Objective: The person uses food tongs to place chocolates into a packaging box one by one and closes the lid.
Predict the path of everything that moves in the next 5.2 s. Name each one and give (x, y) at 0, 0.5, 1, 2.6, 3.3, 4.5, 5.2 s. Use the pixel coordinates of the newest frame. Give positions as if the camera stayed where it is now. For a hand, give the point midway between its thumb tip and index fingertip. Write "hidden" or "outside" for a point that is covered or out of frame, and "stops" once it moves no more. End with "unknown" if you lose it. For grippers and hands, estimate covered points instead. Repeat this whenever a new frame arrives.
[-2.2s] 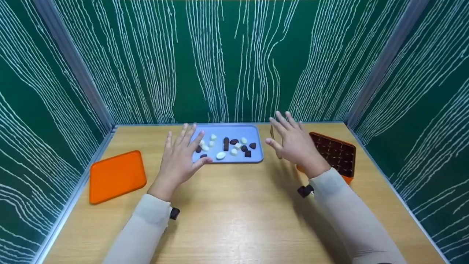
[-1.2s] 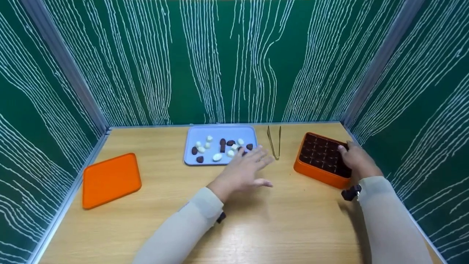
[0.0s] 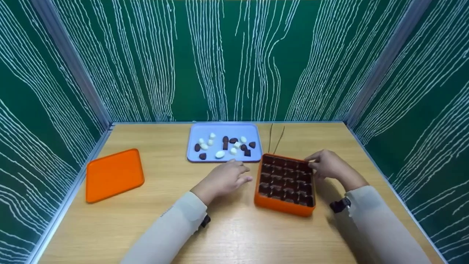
orange chocolate box with brown compartments: (286, 184) (252, 187) (228, 184) (220, 182) stops
metal food tongs: (276, 139) (276, 139) (276, 139) (271, 133) hidden (252, 145) (248, 144)
left hand: (261, 171) (238, 161) (222, 166) (211, 178) (212, 178) (216, 178) unknown
right hand: (316, 162) (284, 163) (260, 160) (280, 145) unknown

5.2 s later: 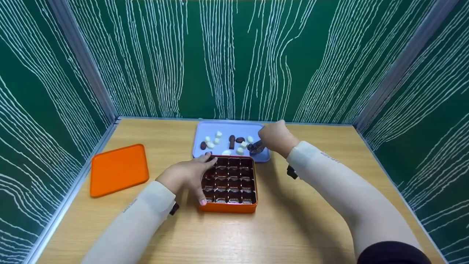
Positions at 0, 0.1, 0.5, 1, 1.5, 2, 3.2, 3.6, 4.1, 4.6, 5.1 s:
metal food tongs: (259, 147) (259, 144) (251, 153) (248, 162) (250, 153) (257, 140) (257, 141) (244, 150) (260, 146) (266, 145) (262, 148)
square dark chocolate: (253, 153) (253, 149) (247, 160) (247, 165) hidden hidden hidden hidden hidden hidden hidden
round dark chocolate: (250, 147) (250, 147) (250, 147) (250, 147) (250, 147) (250, 147) (251, 145) (253, 147) (255, 150) (258, 153) (258, 153)
right hand: (278, 140) (278, 140) (271, 148) (265, 150) (269, 145) (275, 139) (273, 141) (262, 149) (272, 143) (283, 144) (278, 145)

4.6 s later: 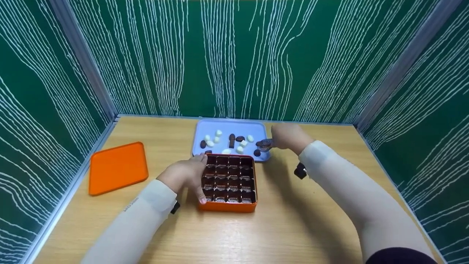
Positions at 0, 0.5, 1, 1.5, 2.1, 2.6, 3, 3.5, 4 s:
metal food tongs: (266, 144) (262, 147) (262, 147) (264, 148) (262, 147) (261, 145) (244, 150) (236, 159) (236, 157)
round dark chocolate: (257, 153) (257, 153) (257, 153) (257, 153) (259, 153) (257, 149) (240, 155) (235, 163) hidden
right hand: (284, 144) (279, 144) (278, 143) (282, 144) (278, 144) (276, 143) (263, 147) (252, 147) (252, 147)

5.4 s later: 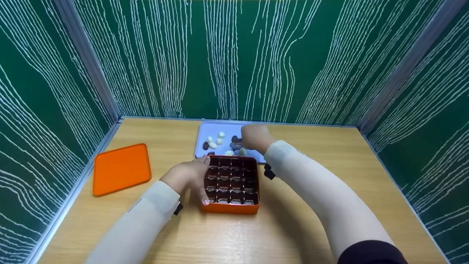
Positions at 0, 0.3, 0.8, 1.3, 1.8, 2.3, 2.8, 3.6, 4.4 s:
metal food tongs: (237, 145) (239, 143) (241, 144) (243, 140) (233, 152) (228, 158) (229, 152) (267, 141) (266, 141)
rectangular dark chocolate: (234, 147) (234, 147) (236, 147) (238, 142) (227, 157) (225, 163) hidden hidden hidden
right hand: (258, 140) (259, 140) (260, 139) (264, 140) (251, 150) (247, 152) (249, 149) (282, 139) (281, 139)

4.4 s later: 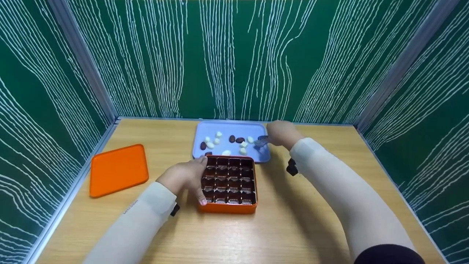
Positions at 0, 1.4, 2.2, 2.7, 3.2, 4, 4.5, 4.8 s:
metal food tongs: (263, 141) (213, 159) (224, 149) (247, 134) (248, 146) (253, 142) (257, 165) (254, 169)
heart-shaped dark chocolate: (259, 144) (210, 163) hidden hidden hidden hidden hidden hidden
round white chocolate: (243, 151) (243, 151) (243, 151) (243, 151) (245, 151) (248, 146) (250, 170) (249, 174)
right hand: (278, 138) (229, 149) (242, 143) (266, 134) (267, 145) (273, 141) (276, 160) (272, 163)

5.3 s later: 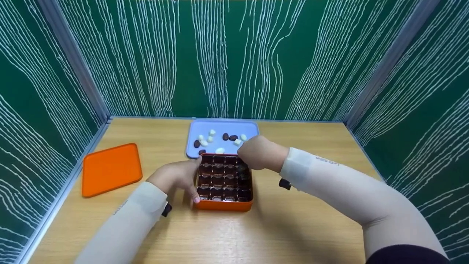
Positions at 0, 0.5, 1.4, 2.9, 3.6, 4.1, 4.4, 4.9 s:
metal food tongs: (243, 169) (246, 146) (242, 139) (250, 139) (236, 167) (233, 170) (234, 170) (242, 140)
squarish white chocolate: (237, 142) (237, 142) (237, 142) (242, 140) (230, 170) (230, 174) stops
right hand: (262, 160) (265, 146) (260, 139) (266, 141) (255, 161) (251, 161) (252, 161) (263, 143)

